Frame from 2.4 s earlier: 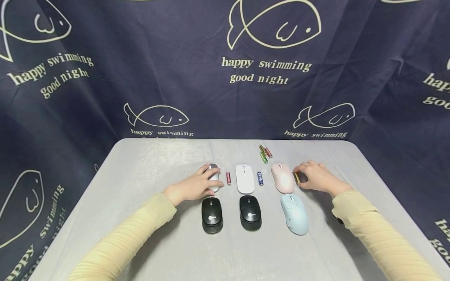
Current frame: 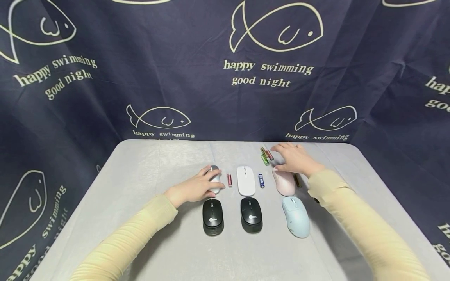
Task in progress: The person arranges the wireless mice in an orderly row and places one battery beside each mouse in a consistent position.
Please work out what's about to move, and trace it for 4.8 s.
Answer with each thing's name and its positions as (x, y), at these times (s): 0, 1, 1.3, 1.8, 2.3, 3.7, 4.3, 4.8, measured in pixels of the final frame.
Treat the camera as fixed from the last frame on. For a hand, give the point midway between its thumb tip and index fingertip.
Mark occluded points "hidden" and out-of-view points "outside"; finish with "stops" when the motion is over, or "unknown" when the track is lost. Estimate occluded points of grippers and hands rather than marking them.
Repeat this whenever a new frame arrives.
right hand: (278, 159) (270, 159) (269, 159) (268, 160) (269, 161) (270, 161) (272, 159) (269, 162)

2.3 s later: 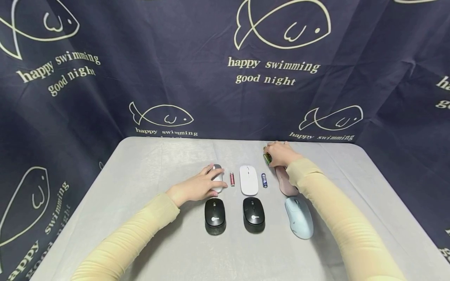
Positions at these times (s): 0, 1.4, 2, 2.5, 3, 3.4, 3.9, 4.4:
green battery: (268, 158) (270, 158) (271, 156) (268, 159) (267, 163) (262, 170) (253, 182) (246, 194)
right hand: (272, 160) (273, 161) (276, 159) (272, 162) (271, 166) (266, 172) (257, 183) (249, 195)

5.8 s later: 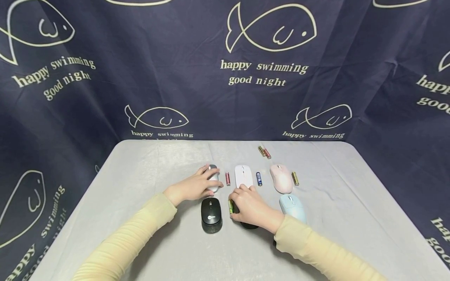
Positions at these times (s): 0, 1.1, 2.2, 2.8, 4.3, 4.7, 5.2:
right hand: (234, 210) (236, 206) (250, 177) (255, 164) (263, 149) (266, 149) (267, 149)

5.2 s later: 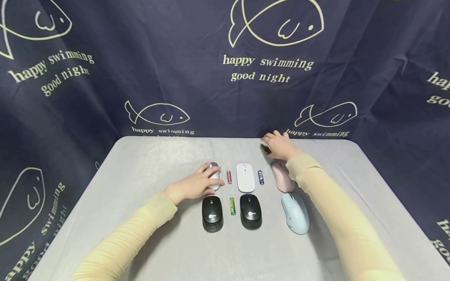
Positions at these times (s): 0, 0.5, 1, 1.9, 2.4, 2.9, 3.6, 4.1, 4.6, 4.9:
gold and black battery: (264, 148) (264, 148) (263, 148) (264, 149) (264, 149) (265, 148) (268, 143) (273, 142) stops
right hand: (269, 147) (270, 148) (268, 148) (269, 149) (269, 149) (269, 148) (271, 145) (277, 142) stops

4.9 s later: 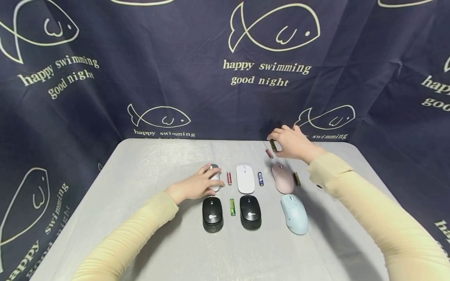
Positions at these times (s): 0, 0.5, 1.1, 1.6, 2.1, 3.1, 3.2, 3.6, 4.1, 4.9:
gold and black battery: (274, 146) (273, 152) (274, 159) (274, 173) (273, 184) (268, 203) stops
right hand: (277, 147) (276, 153) (277, 161) (278, 173) (277, 185) (273, 204) (272, 205) (271, 207) (271, 207) (272, 203)

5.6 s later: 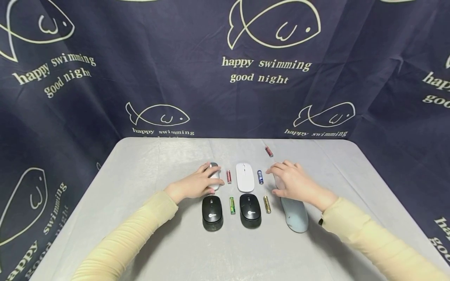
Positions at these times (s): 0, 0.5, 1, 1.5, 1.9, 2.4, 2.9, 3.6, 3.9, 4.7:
right hand: (274, 183) (275, 170) (275, 159) (277, 153) stops

